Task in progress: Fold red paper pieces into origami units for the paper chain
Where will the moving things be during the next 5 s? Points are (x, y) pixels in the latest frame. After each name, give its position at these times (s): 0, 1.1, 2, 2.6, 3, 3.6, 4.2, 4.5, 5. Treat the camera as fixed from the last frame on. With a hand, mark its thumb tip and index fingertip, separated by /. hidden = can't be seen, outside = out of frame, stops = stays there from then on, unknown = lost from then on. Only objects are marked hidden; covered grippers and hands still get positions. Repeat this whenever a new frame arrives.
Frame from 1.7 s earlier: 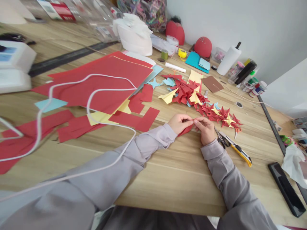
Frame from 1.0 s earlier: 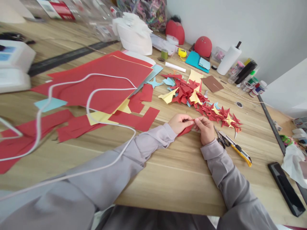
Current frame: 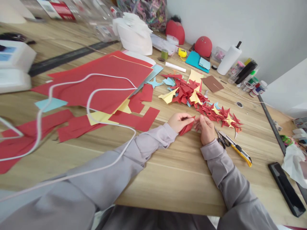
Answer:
folded red origami paper: (188, 128) (188, 128) (189, 128) (190, 130) (188, 130) (186, 128) (186, 125) (189, 123) (191, 120)
left hand: (196, 120)/(195, 121) (195, 118)/(193, 118) (192, 115)/(193, 118) (193, 119)/(193, 119) (193, 119)/(194, 120) (194, 116)/(192, 118) (191, 113)/(192, 116) (194, 118)/(193, 118) (194, 118)/(193, 114)
right hand: (200, 117)/(196, 121) (191, 122)/(190, 122) (191, 122)/(192, 122) (195, 119)/(193, 124) (193, 120)/(193, 124) (189, 124)/(190, 125) (189, 123)/(189, 125) (191, 121)/(191, 124) (192, 121)/(194, 124)

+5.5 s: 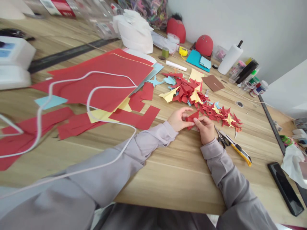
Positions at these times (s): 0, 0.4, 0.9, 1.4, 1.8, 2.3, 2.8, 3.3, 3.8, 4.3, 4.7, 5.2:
folded red origami paper: (192, 119) (193, 119) (195, 119) (195, 119) (195, 121) (195, 121) (196, 120) (196, 120) (197, 119) (196, 120) (197, 120) (198, 116)
left hand: (196, 125)/(194, 112) (194, 128)/(195, 113) (194, 129)/(194, 110) (196, 120)/(193, 115) (196, 125)/(193, 117) (196, 128)/(195, 117) (196, 123)/(195, 115) (195, 128)/(196, 115) (196, 128)/(196, 115) (195, 130)/(196, 117) (197, 131)/(197, 117) (197, 123)/(195, 114)
right hand: (195, 119)/(196, 122) (196, 119)/(197, 122) (199, 116)/(200, 121) (198, 118)/(199, 121) (195, 120)/(195, 121) (199, 117)/(201, 121) (196, 118)/(196, 119) (197, 118)/(196, 119) (199, 117)/(198, 117) (198, 117)/(197, 117) (200, 116)/(198, 118) (198, 117)/(198, 118)

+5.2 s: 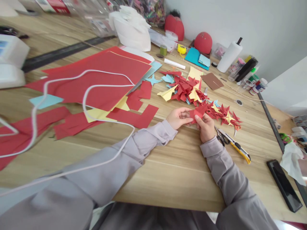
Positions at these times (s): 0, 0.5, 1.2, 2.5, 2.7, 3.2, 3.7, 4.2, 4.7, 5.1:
folded red origami paper: (197, 114) (197, 115) (196, 117) (195, 119) (195, 119) stops
left hand: (195, 121)/(194, 112) (195, 122)/(194, 112) (195, 128)/(195, 115) (195, 128)/(195, 115) (194, 127)/(194, 115) (195, 118)/(192, 114) (194, 116)/(192, 115) (194, 115)/(193, 118) (198, 120)/(192, 120) (197, 124)/(191, 119)

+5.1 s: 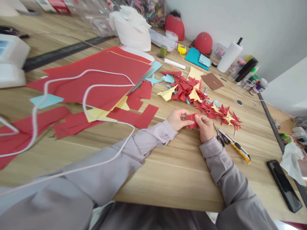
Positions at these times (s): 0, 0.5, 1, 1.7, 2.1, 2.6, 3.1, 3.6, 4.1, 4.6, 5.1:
folded red origami paper: (192, 120) (193, 119) (197, 116) (197, 120) (196, 121) (196, 115) (194, 116) (192, 123) (194, 120) (196, 120) (199, 118)
left hand: (197, 124)/(191, 119) (196, 129)/(193, 117) (195, 122)/(191, 113) (195, 128)/(194, 118) (195, 129)/(194, 119) (195, 122)/(191, 113) (194, 118)/(191, 113) (194, 120)/(191, 113) (194, 123)/(192, 114) stops
right hand: (196, 116)/(197, 123) (198, 114)/(198, 123) (197, 115)/(197, 118) (195, 117)/(195, 121) (198, 115)/(197, 121) (196, 116)/(194, 120) (199, 114)/(196, 122) (194, 117)/(193, 122) (198, 114)/(197, 122) (194, 117)/(195, 122) (192, 119)/(192, 117)

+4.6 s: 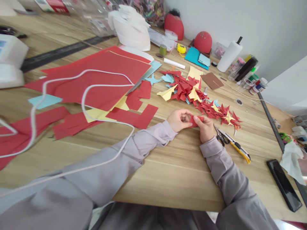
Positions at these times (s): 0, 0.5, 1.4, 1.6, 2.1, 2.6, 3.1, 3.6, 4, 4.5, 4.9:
folded red origami paper: (196, 120) (199, 118) (198, 120) (198, 116) (198, 114) (197, 115) (197, 115) (192, 120) (190, 121) (193, 119) (193, 119)
left hand: (195, 126)/(193, 117) (195, 125)/(194, 117) (195, 128)/(195, 119) (195, 124)/(193, 115) (194, 121)/(192, 114) (196, 123)/(192, 115) (196, 123)/(192, 114) (193, 117)/(190, 111) (193, 116)/(188, 113) (195, 119)/(192, 114) (195, 125)/(193, 118)
right hand: (194, 117)/(195, 122) (192, 119)/(192, 116) (200, 114)/(197, 120) (198, 115)/(195, 117) (193, 118)/(193, 117) (202, 113)/(196, 119) (203, 113)/(197, 120) (191, 120)/(192, 121) (187, 124)/(190, 124) (197, 115)/(193, 122) (203, 113)/(193, 118)

